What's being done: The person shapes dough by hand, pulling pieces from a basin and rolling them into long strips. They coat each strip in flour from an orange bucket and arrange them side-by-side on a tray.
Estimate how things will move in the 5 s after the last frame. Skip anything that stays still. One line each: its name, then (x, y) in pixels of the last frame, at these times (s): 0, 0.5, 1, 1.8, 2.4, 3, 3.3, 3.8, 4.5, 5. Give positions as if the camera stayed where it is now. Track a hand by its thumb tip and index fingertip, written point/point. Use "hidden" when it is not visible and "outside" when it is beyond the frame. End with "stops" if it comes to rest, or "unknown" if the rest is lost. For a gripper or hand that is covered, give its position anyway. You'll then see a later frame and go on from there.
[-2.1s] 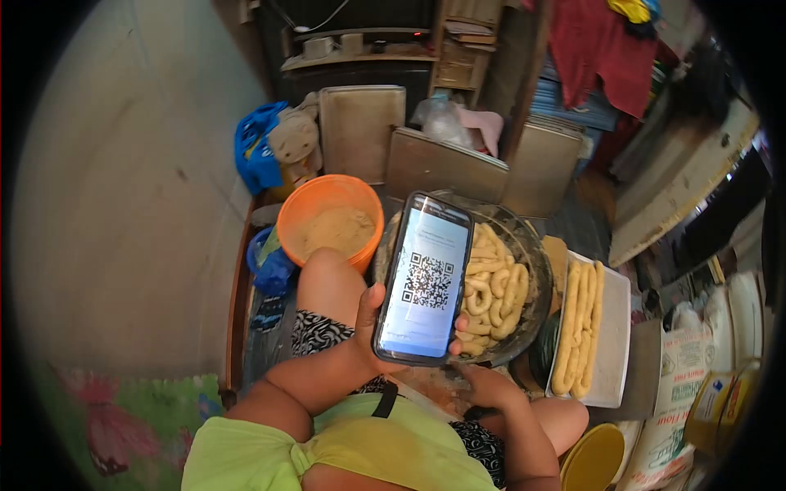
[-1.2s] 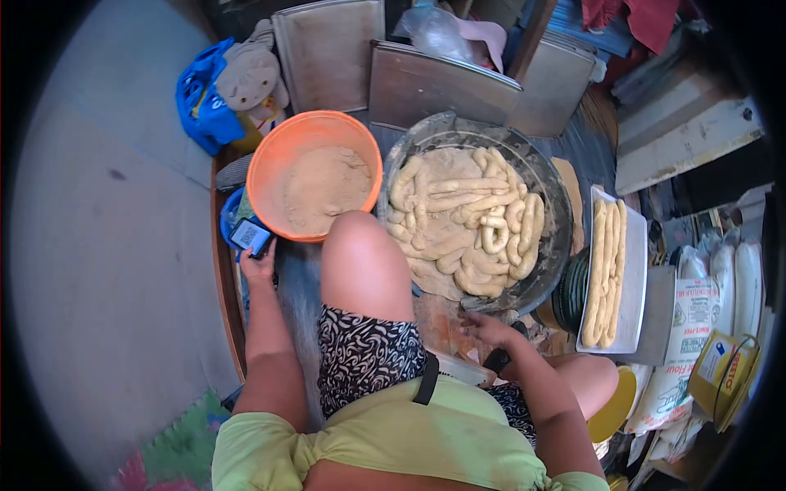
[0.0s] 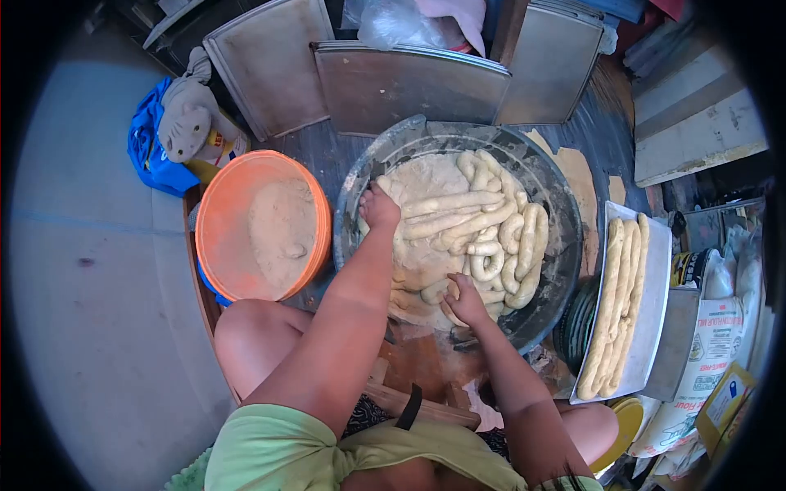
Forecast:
long dough strip: (382, 196) (390, 211) (377, 210) (438, 216) (438, 216) (450, 224) (455, 227) (432, 207) (442, 226) (479, 262)
left hand: (388, 197)/(374, 186) (392, 206)/(392, 199) (373, 244)/(366, 201) (277, 171)/(281, 178) (316, 240)/(321, 246) (453, 164)/(450, 157) (402, 173)/(398, 172) (394, 186)/(382, 177) (441, 239)/(446, 212) (464, 300)/(472, 255)
right hand: (445, 292)/(450, 272) (430, 251)/(444, 218) (419, 237)/(412, 222) (433, 264)/(439, 244) (429, 250)/(428, 240) (462, 168)/(434, 161) (528, 232)/(528, 225) (469, 199)/(478, 184) (434, 256)/(456, 210) (503, 274)/(524, 234)

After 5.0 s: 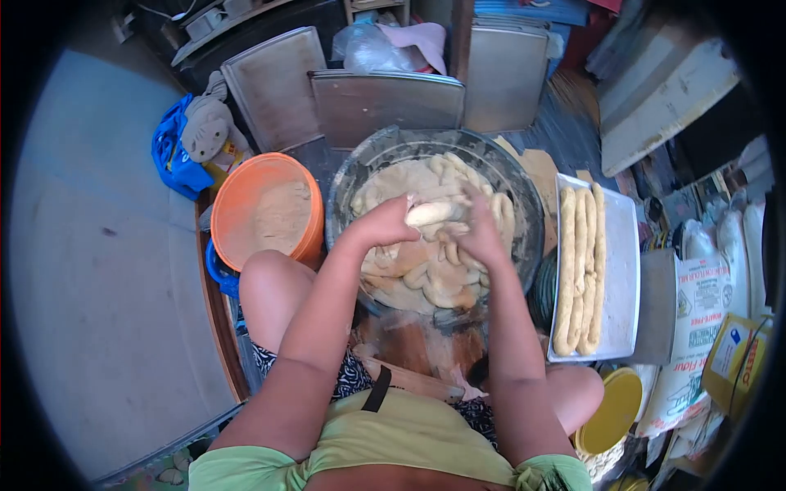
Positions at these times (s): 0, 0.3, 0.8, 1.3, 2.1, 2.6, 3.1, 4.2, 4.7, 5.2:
long dough strip: (432, 214) (451, 196) (432, 140) (638, 231) (621, 290) (608, 301) (600, 311) (604, 275) stops
short dough strip: hidden hidden hidden hidden hidden hidden hidden (396, 187) (416, 227) (418, 257)
left hand: (420, 239)/(426, 208) (446, 228)/(430, 181) unknown
right hand: (453, 221)/(462, 185) (437, 194)/(453, 169) (433, 274)/(439, 262) (691, 308)/(679, 256) (660, 366)/(665, 353) (628, 319)/(632, 309) (607, 330)/(614, 313) (409, 240)/(417, 236) (429, 256)/(435, 230) (421, 290)/(422, 263)

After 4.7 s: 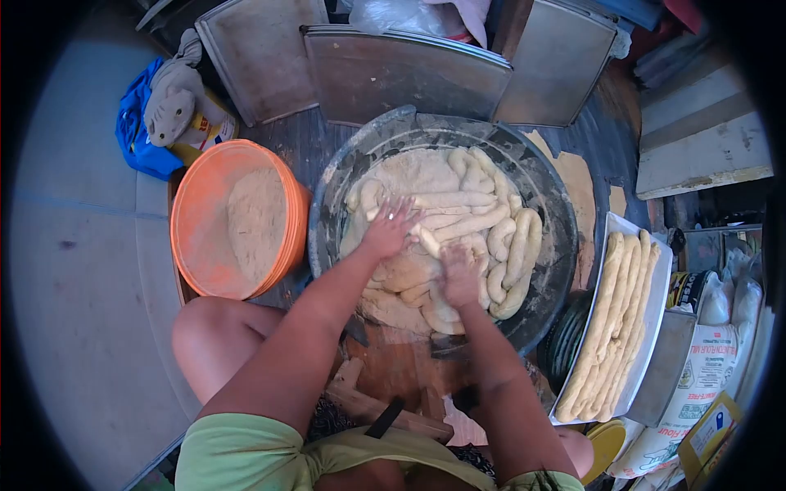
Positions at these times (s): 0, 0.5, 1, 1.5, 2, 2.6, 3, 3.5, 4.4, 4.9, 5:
short dough strip: (424, 238) (421, 273) (424, 290) (562, 270) (669, 272) (652, 271) (653, 275) (654, 267) (656, 276) stops
left hand: (418, 237)/(421, 204) (391, 269)/(405, 248) (417, 304)/(428, 282) (683, 250)/(683, 160) (707, 235)/(707, 222) (656, 258)/(666, 244) (669, 249)/(670, 229) (667, 295)/(669, 274) (421, 221)/(410, 205) (426, 200)/(424, 177) (443, 198)/(443, 171)
right hand: (435, 277)/(446, 245) (420, 313)/(426, 282) (421, 309)/(448, 272) (540, 354)/(536, 323) (659, 307)/(661, 296) (656, 306)/(659, 299) (660, 310)/(665, 297) (654, 295)/(662, 280) (472, 232)/(478, 210) (479, 210)/(475, 196) (480, 212)/(473, 198)

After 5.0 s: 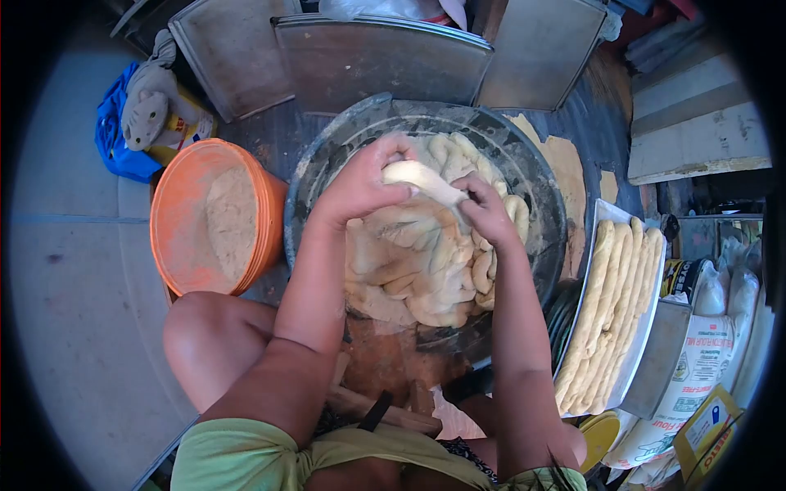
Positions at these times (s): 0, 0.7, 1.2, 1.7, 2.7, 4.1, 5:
long dough strip: (424, 178) (427, 209) (385, 247) (578, 105) (493, 254) (585, 332) (626, 372)
left hand: (413, 190)/(413, 162) (384, 224)/(380, 197) (371, 213)/(375, 194) (489, 255)/(485, 218) (449, 163)/(479, 177) (556, 299)/(591, 273) (633, 438)/(643, 410)
right hand: (458, 202)/(451, 188) (433, 271)/(454, 237) (401, 290)/(418, 260) (692, 216)/(691, 118) (464, 297)/(465, 274) (573, 414)/(576, 368) (626, 369)/(629, 357)

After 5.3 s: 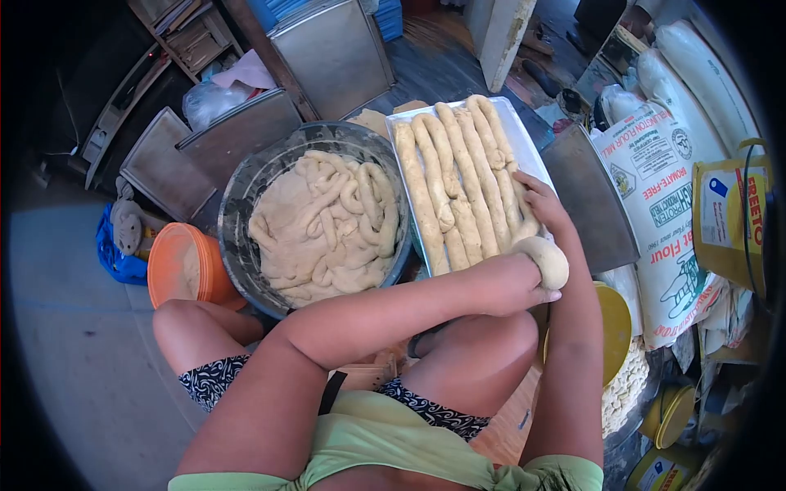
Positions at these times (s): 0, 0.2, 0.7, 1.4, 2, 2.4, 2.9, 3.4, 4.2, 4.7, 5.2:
long dough strip: (540, 252) (552, 230) (532, 192) (525, 202) (529, 192) stops
dough strip: hidden hidden hidden hidden (323, 201) (312, 200) (285, 214) (299, 227) (544, 189) (540, 173) (517, 157)
left hand: (553, 294)/(561, 266) (564, 269)/(562, 249) (532, 60)/(526, 66) (516, 164)/(516, 145) (312, 231)/(303, 221) (320, 231)/(318, 225) (261, 212)/(257, 206) (300, 234)/(301, 226) (520, 124)/(530, 118) (511, 185)/(510, 168) (289, 248)/(285, 249)
right hand: (528, 192)/(516, 173) (562, 183)/(538, 170) (555, 256)/(565, 236) (520, 210)/(537, 179) (491, 125)/(516, 120) (327, 192)/(313, 167) (302, 221)/(312, 207) (298, 232)/(299, 208) (561, 230)/(562, 218) (539, 190)/(552, 168) (514, 158)/(527, 144)

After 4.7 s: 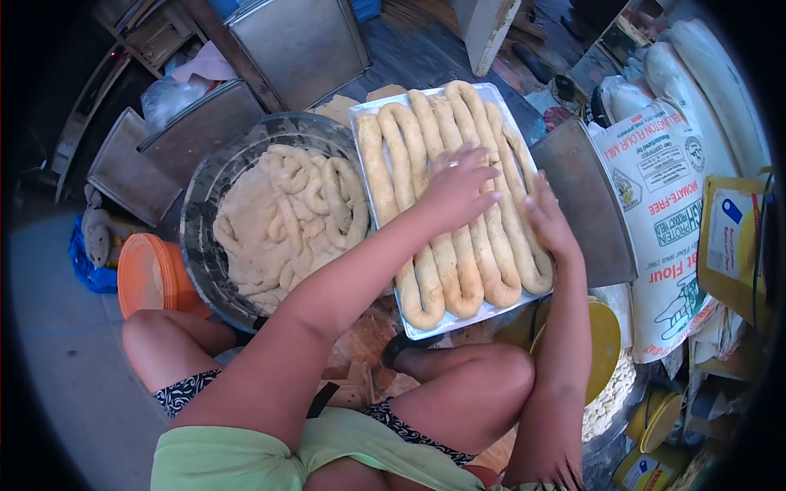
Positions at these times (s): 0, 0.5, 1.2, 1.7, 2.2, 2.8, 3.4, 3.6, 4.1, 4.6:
dough strip: (531, 178) (505, 157) stops
long dough strip: hidden (295, 223) (256, 209) (171, 244) (218, 226) (256, 201) (216, 230) (216, 194) (265, 239) (286, 258)
left hand: (495, 195)/(494, 173) (253, 253)/(251, 253) (247, 204)/(250, 196) (103, 266)/(108, 250) (183, 226)/(179, 214) (225, 216)/(222, 205) (152, 239)/(153, 222) (165, 230)/(169, 211) (252, 226)/(248, 210) (256, 254)/(257, 239)
right hand: (528, 197)/(545, 171) (499, 157)/(516, 140) (289, 187)/(292, 162) (238, 204)/(236, 190) (218, 237)/(211, 208) (282, 193)/(274, 164) (275, 230)/(277, 215) (215, 191)/(229, 168) (263, 270)/(263, 241) (300, 263)/(297, 249)

